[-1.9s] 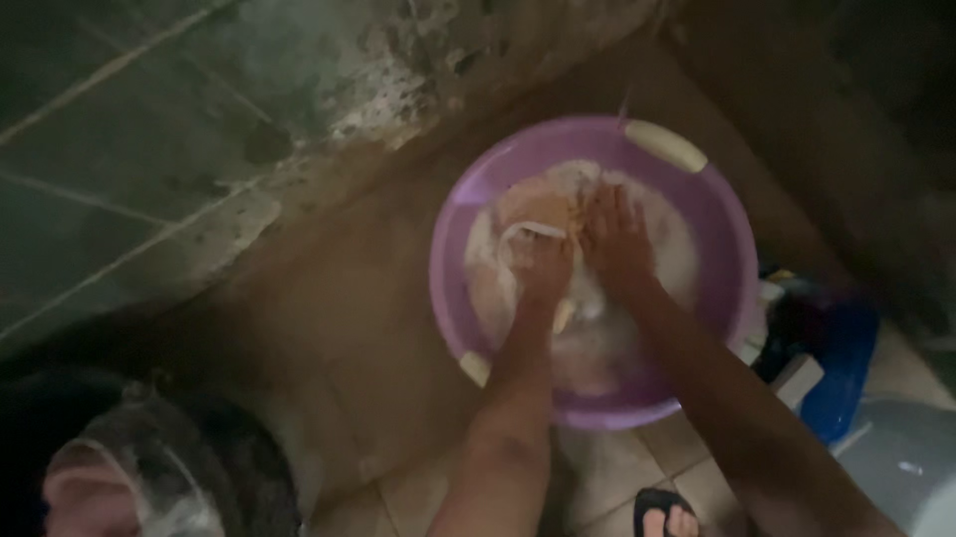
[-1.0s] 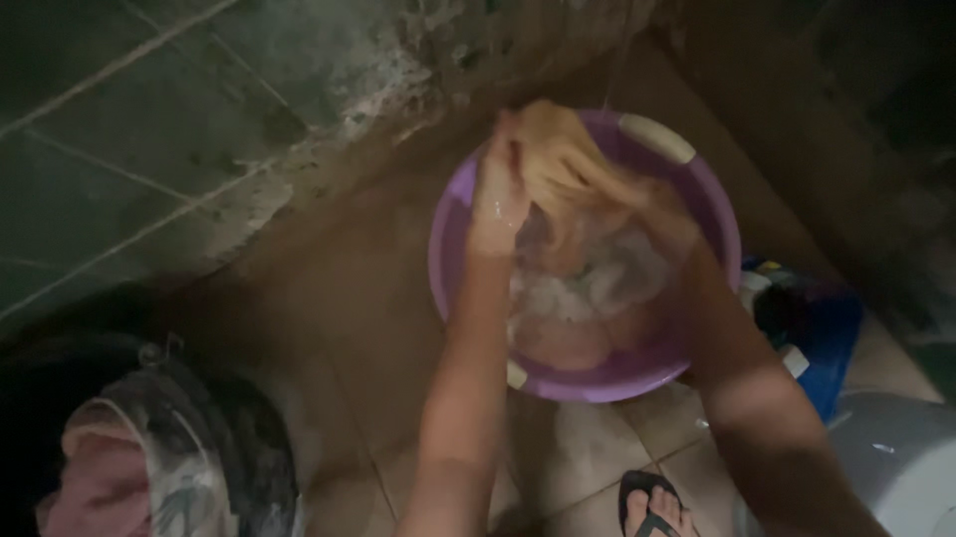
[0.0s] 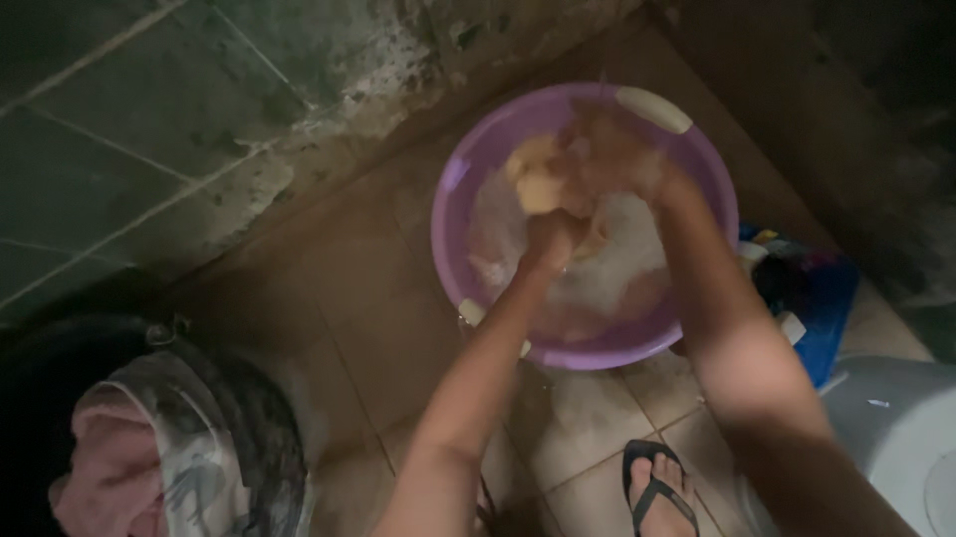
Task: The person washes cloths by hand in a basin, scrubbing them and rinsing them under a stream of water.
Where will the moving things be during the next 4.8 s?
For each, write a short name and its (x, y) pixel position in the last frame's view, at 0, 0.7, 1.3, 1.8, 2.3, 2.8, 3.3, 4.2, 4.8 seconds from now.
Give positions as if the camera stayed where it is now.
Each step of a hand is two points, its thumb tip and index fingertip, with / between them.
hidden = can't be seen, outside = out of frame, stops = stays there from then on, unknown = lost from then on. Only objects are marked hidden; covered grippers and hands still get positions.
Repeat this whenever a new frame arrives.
small yellow-orange cloth: (544, 179) (540, 223) (585, 189) (573, 208) (530, 189) (566, 228) (732, 72) (608, 101) (601, 88)
left hand: (603, 208)/(581, 229) (550, 149)/(584, 171) (546, 153)/(564, 175) (533, 212)/(515, 186) (562, 283)/(548, 234) (582, 257)/(553, 193) (612, 127)/(605, 105) (552, 126)/(590, 108) (571, 67)/(568, 67)
right hand: (578, 127)/(583, 105) (524, 218)/(535, 187) (594, 189)/(607, 187) (614, 212)/(628, 167) (561, 217)/(560, 182) (578, 178)/(583, 167) outside (646, 60)/(593, 73) (650, 36)/(604, 36)

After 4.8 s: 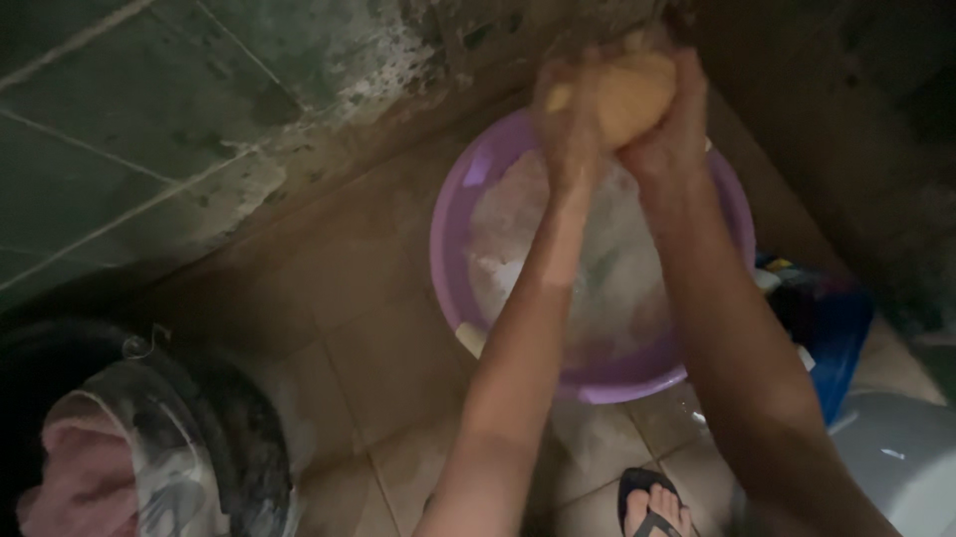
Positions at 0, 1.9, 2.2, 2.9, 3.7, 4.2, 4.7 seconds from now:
small yellow-orange cloth: (630, 94) outside stops
small green plastic dish: hidden hidden hidden hidden (632, 218) (685, 208) (745, 197)
left hand: (601, 70)/(596, 70) outside unknown
right hand: (689, 41)/(638, 37) outside outside (567, 255)/(584, 215) (616, 224)/(634, 186) (577, 223)/(597, 186) (704, 209)/(747, 170)

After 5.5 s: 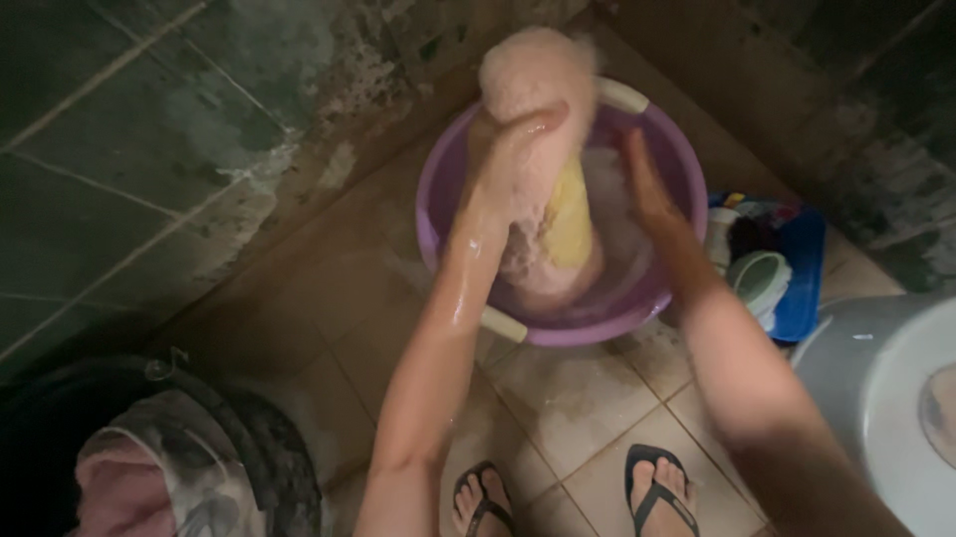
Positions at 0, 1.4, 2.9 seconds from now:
pale pink and yellow towel: (544, 164) (519, 196) (541, 223)
left hand: (548, 116)/(546, 116) (521, 189)/(492, 181) (534, 201)/(496, 184)
right hand: (619, 144)/(613, 127) (526, 220)/(538, 205) (545, 194)/(560, 166)

